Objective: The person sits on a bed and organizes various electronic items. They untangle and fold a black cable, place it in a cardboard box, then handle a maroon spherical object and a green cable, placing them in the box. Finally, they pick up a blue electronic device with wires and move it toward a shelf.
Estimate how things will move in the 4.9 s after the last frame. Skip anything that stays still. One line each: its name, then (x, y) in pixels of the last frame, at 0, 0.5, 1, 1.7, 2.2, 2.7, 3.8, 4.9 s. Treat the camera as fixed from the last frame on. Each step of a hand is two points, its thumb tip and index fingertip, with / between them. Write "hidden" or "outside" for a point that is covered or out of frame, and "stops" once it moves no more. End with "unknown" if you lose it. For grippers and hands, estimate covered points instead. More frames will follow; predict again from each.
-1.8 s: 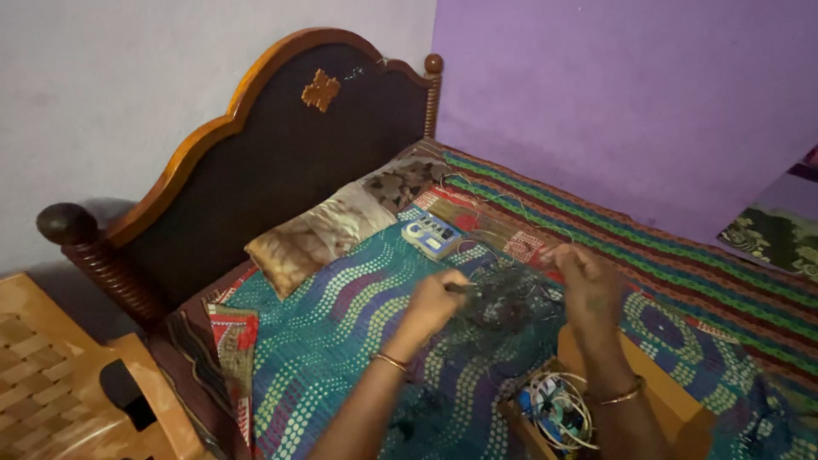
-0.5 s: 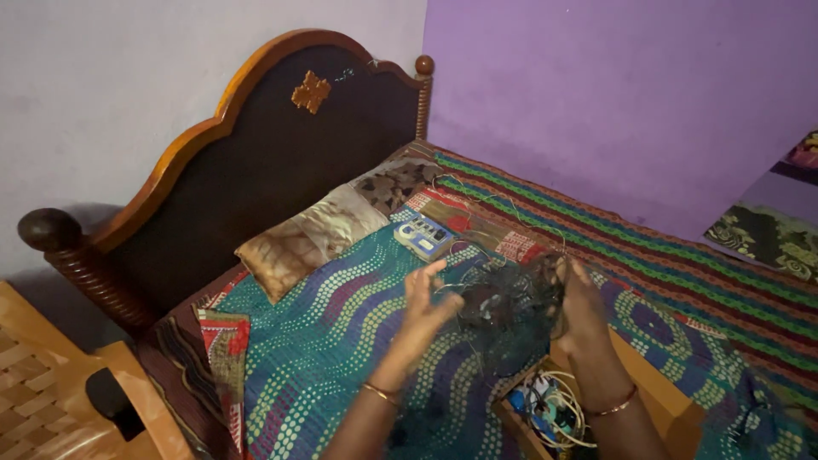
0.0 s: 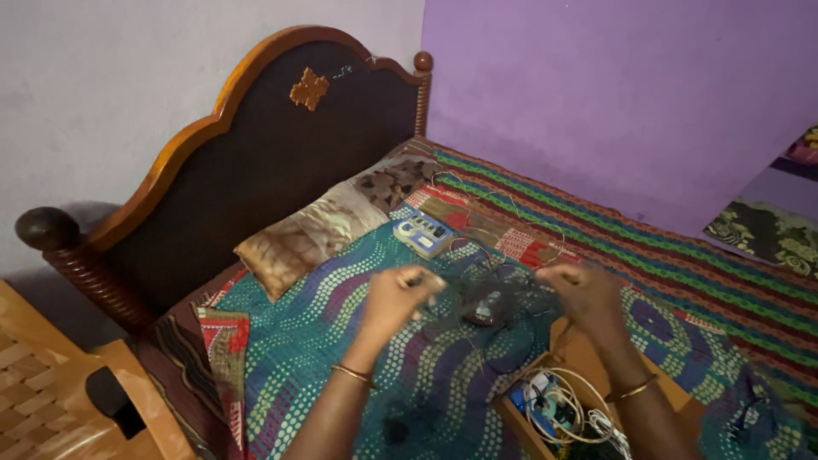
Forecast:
tangled black cable bundle: (492, 300) (478, 303) (463, 293) (485, 314) (516, 306) (488, 298) (475, 300) (495, 293)
left hand: (437, 284)/(438, 286) (386, 248)/(400, 260) (391, 236)/(398, 239) (403, 283)/(403, 282) (473, 322)/(478, 324) (433, 277)/(449, 277) (444, 307)/(452, 271) (403, 266)/(425, 275)
right hand: (540, 274)/(540, 276) (545, 283)/(552, 273) (504, 299)/(498, 295) (519, 273)/(513, 278) (568, 253)/(567, 261) (552, 288)/(548, 286) (516, 302)/(517, 292) (603, 268)/(606, 259)

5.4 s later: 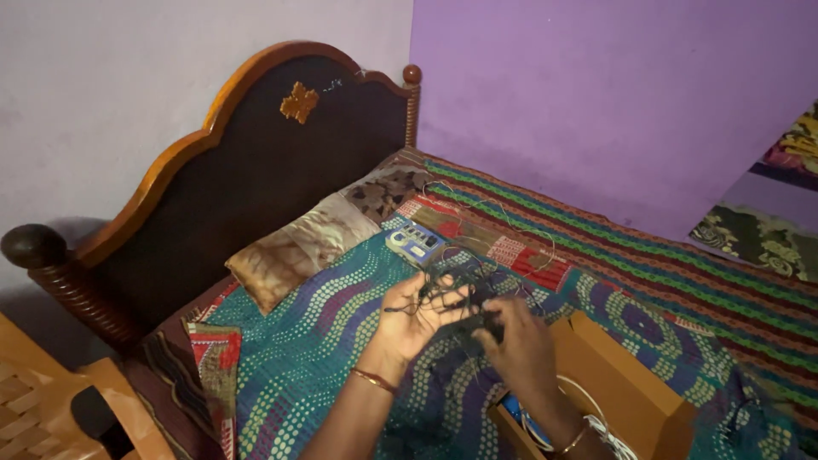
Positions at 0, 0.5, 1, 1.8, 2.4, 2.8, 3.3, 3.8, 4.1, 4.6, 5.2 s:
tangled black cable bundle: (467, 307) (497, 311) (523, 316) (496, 310) (503, 312) (481, 314) (502, 314) (474, 308) (485, 312) (502, 308) (494, 321)
left hand: (418, 270)/(434, 282) (428, 293)/(428, 298) (400, 318)/(397, 317) (500, 334)/(489, 300) (458, 299)/(462, 313) (463, 304)/(457, 318) (451, 290)/(456, 306) (463, 288)/(464, 293) (442, 339)/(433, 321) (411, 331)/(399, 324) (472, 354)/(451, 269)
right hand: (475, 332)/(490, 309) (554, 268)/(544, 282) (631, 257)/(635, 268) (540, 274)/(525, 282) (568, 292)/(577, 267) (495, 317)/(500, 311) (555, 283)/(550, 288) (463, 344)/(501, 288) (522, 313)/(529, 302) (574, 289)/(568, 278) (508, 293)/(504, 287)

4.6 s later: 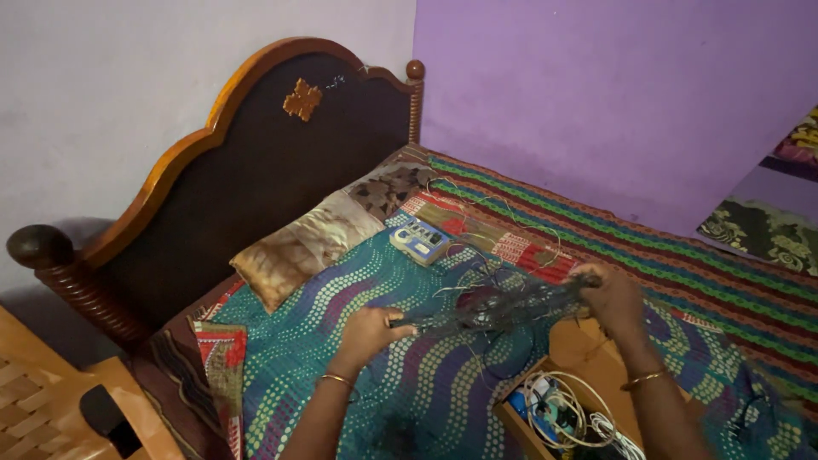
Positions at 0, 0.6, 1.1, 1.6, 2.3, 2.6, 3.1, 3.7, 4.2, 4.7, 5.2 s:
tangled black cable bundle: (505, 307) (496, 320) (516, 304) (505, 328) (480, 303) (485, 307) (483, 306) (476, 273) (340, 235) (449, 314) (450, 308)
left hand: (413, 330)/(401, 322) (474, 353)/(453, 267) (493, 345)/(505, 343) (460, 357)/(460, 355) (449, 307)/(448, 287) (435, 313)/(431, 311) (475, 264)/(490, 288) (507, 268)/(514, 279) (333, 201)/(338, 201) (448, 255)/(454, 276) (470, 320)/(463, 327)
right hand: (577, 287)/(571, 276) (509, 292)/(506, 286) (537, 264)/(539, 245) (553, 307)/(544, 285) (495, 338)/(491, 336) (527, 311)/(524, 320) (477, 291)/(485, 294) (451, 291)/(461, 274) (470, 327)/(470, 327) (432, 292)/(445, 286) (475, 297)/(472, 266)

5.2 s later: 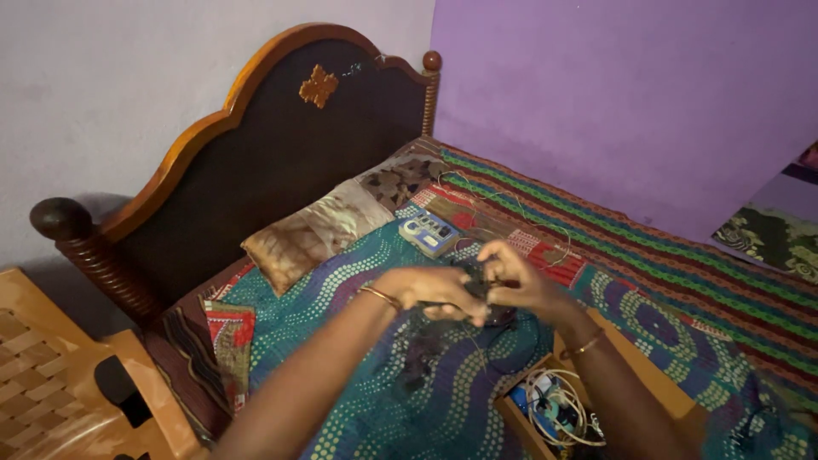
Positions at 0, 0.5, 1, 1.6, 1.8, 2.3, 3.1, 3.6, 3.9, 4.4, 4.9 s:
tangled black cable bundle: (460, 304) (479, 262) (372, 216) (444, 303) (453, 299) (463, 307) (521, 331) (507, 310) (496, 300) (477, 295) (509, 312)
left hand: (481, 317)/(473, 324) (501, 205)/(496, 233) (362, 164)/(369, 177) (465, 278)/(472, 276) (465, 249)/(472, 279) (485, 330)/(467, 333) (518, 346)/(508, 355) (493, 299)/(484, 271) (488, 278)/(475, 263) (472, 275)/(466, 292) (493, 311)/(496, 290)
right hand: (487, 294)/(485, 263) (505, 296)/(472, 287) (485, 352)/(477, 352) (453, 314)/(460, 292) (456, 298)/(465, 250) (466, 328)/(478, 285) (487, 325)/(482, 295) (504, 327)/(485, 306) (522, 299)/(516, 281) (487, 307)/(502, 291) (532, 255)/(507, 270)

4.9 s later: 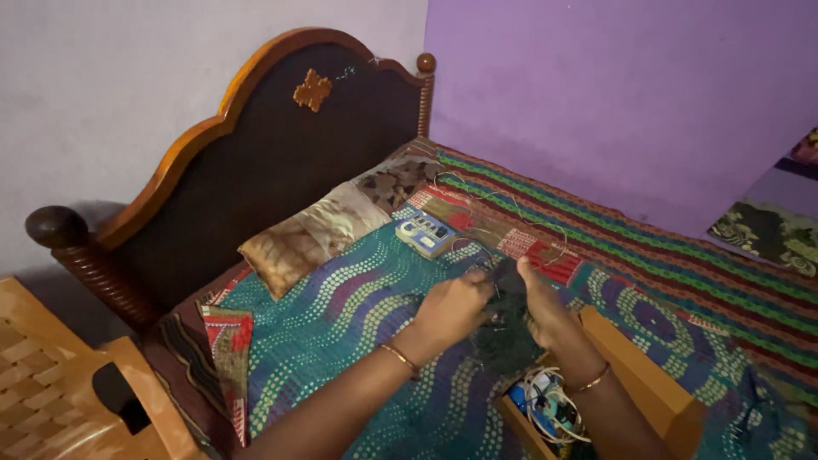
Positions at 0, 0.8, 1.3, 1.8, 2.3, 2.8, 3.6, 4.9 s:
tangled black cable bundle: (504, 317) (476, 305) (487, 310) (490, 307) (497, 305) (544, 363) (611, 422) (599, 424)
left hand: (487, 316)/(490, 294) (476, 292)/(448, 278) (473, 283)/(457, 310) (497, 328)/(477, 270) (503, 284)/(490, 258) (540, 345)/(532, 324) (602, 403)/(589, 391) (577, 422)/(584, 386)
right hand: (525, 259)/(501, 274) (477, 319)/(483, 310) (477, 325)/(504, 300) (491, 318)/(488, 306) (503, 333)/(501, 327) (585, 390)/(573, 376) (636, 441)/(642, 441) (577, 425)/(612, 418)

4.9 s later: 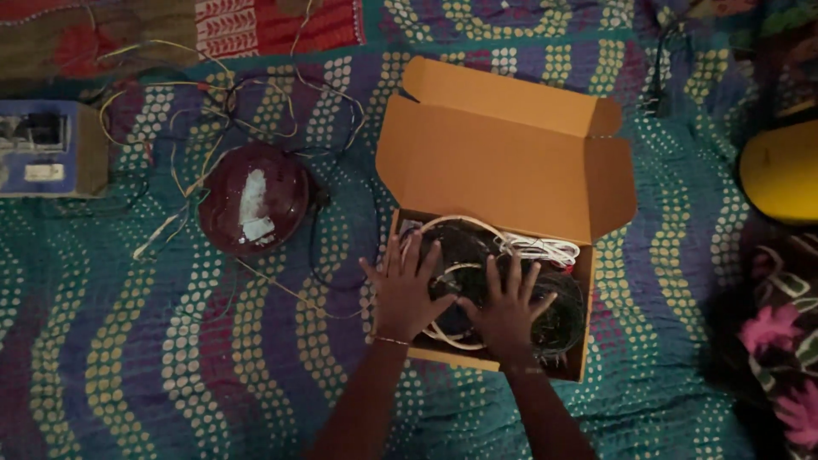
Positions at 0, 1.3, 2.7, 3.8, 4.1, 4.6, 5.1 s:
tangled black cable bundle: (479, 275) (453, 313) stops
maroon spherical object: (256, 201) (245, 213) outside hidden hidden hidden hidden
left hand: (453, 296)/(435, 241) (283, 349)/(269, 326) outside unknown
right hand: (456, 297)/(490, 252) (278, 225)/(288, 229) outside unknown

